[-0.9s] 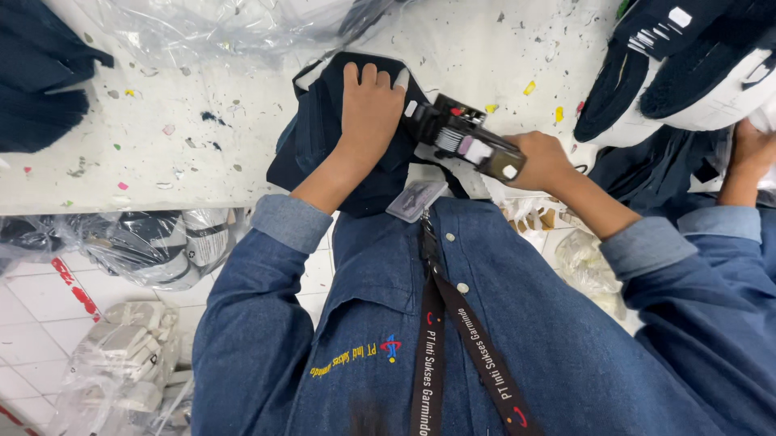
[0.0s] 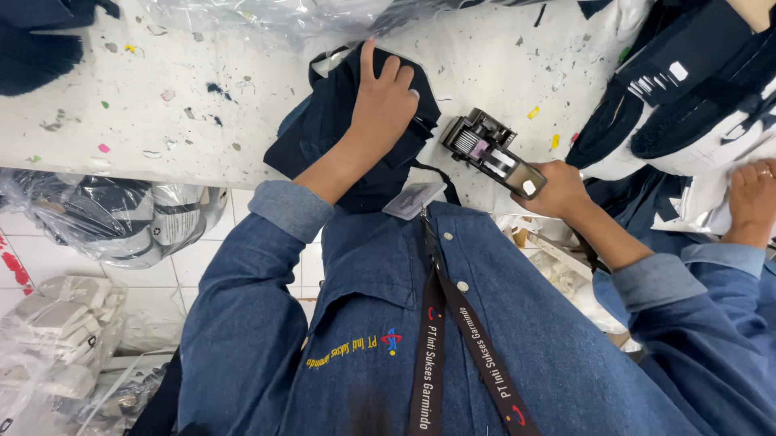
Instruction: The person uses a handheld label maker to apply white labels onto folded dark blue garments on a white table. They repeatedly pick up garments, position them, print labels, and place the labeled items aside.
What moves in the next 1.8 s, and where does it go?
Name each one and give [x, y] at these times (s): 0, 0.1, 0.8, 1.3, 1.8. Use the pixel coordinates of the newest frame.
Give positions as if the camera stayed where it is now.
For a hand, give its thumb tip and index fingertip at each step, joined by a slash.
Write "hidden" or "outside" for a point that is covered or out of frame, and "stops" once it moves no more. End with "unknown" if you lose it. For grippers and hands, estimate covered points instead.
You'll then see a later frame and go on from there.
handheld label maker: [490, 150] [480, 142] [496, 134] [468, 119] [471, 126]
right hand: [509, 193]/[524, 188] [498, 187]/[513, 180] [503, 182]/[520, 177] [489, 173]/[499, 160] [496, 173]/[506, 163]

